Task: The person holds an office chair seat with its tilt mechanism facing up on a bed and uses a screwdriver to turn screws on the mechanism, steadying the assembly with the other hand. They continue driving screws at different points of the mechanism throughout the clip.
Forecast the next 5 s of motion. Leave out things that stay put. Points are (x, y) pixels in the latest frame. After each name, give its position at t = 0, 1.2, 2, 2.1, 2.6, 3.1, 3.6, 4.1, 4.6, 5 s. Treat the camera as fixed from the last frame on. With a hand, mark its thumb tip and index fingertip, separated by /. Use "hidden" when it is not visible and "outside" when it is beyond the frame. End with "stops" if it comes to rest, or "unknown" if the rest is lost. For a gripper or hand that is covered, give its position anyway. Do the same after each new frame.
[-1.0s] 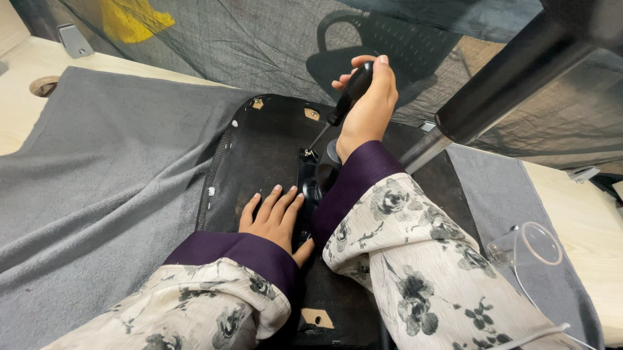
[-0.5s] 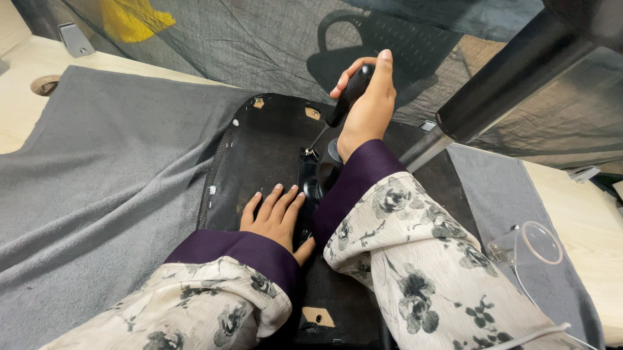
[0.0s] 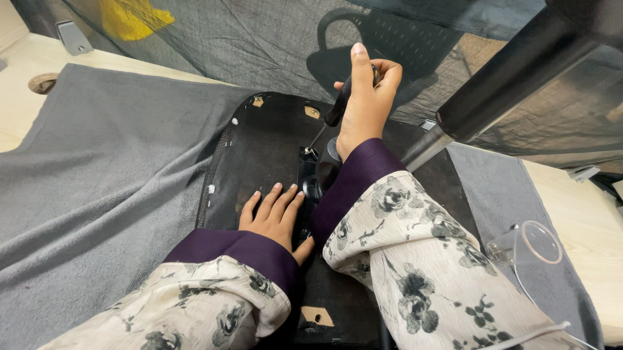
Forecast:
right hand: (362, 49)/(364, 66) (355, 55)/(353, 72) (373, 57)/(362, 56) (378, 57)/(360, 60) (389, 54)/(367, 56) (371, 44)/(366, 62) (364, 47)/(358, 56) (371, 55)/(361, 68) (370, 53)/(361, 59) (382, 62)/(359, 60)

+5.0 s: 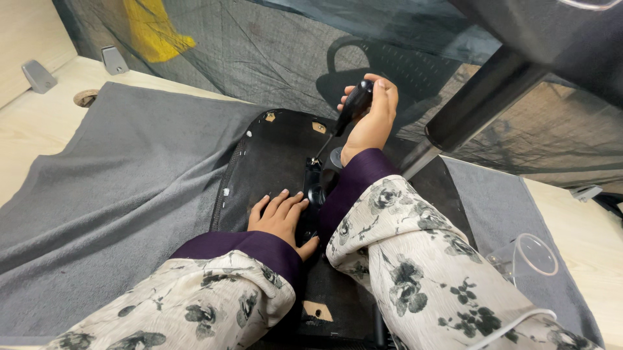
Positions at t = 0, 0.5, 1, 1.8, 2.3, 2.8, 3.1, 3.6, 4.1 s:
left hand: (314, 241)/(303, 201) (312, 241)/(301, 201) (310, 242)/(299, 202) (309, 246)/(302, 202) (306, 247)/(301, 206) stops
right hand: (383, 84)/(363, 82) (362, 84)/(359, 98) (369, 78)/(352, 84) (362, 77)/(355, 91) (380, 80)/(356, 85) (370, 81)/(362, 89) (359, 73)/(349, 81) (372, 75)/(363, 80) (377, 80)/(370, 75)

